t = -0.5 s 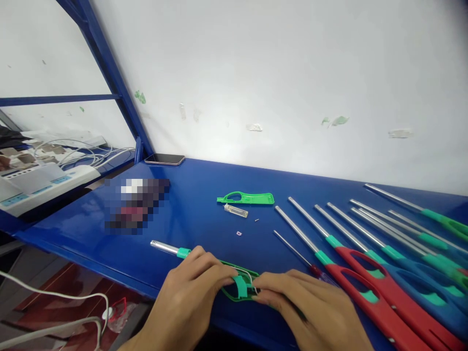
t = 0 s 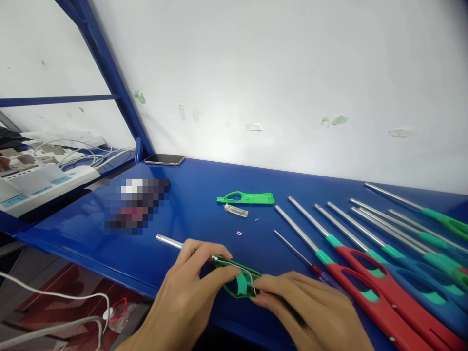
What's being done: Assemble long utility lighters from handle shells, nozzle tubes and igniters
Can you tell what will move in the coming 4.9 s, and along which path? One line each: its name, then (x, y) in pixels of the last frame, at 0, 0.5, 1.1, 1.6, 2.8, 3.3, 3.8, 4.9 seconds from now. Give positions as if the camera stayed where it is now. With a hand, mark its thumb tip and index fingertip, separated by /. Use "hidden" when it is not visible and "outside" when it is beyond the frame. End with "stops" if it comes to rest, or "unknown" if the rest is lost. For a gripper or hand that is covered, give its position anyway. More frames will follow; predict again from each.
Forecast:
open green lighter with metal nozzle: (234, 275) (234, 275) (234, 276) (234, 278) (243, 279) (244, 276) stops
left hand: (215, 264)/(241, 272) (221, 262)/(242, 266) (216, 260)/(238, 272) (223, 279)/(243, 273) (238, 293)/(254, 279) (211, 269)/(224, 254) (209, 255)/(222, 246) (207, 240)/(222, 241)
right hand: (274, 291)/(254, 297) (272, 292)/(250, 290) (273, 295)/(251, 296) (277, 297)/(255, 298) (278, 293)/(267, 284) (280, 290)/(271, 288) (318, 262)/(301, 262) (243, 216)/(243, 213)

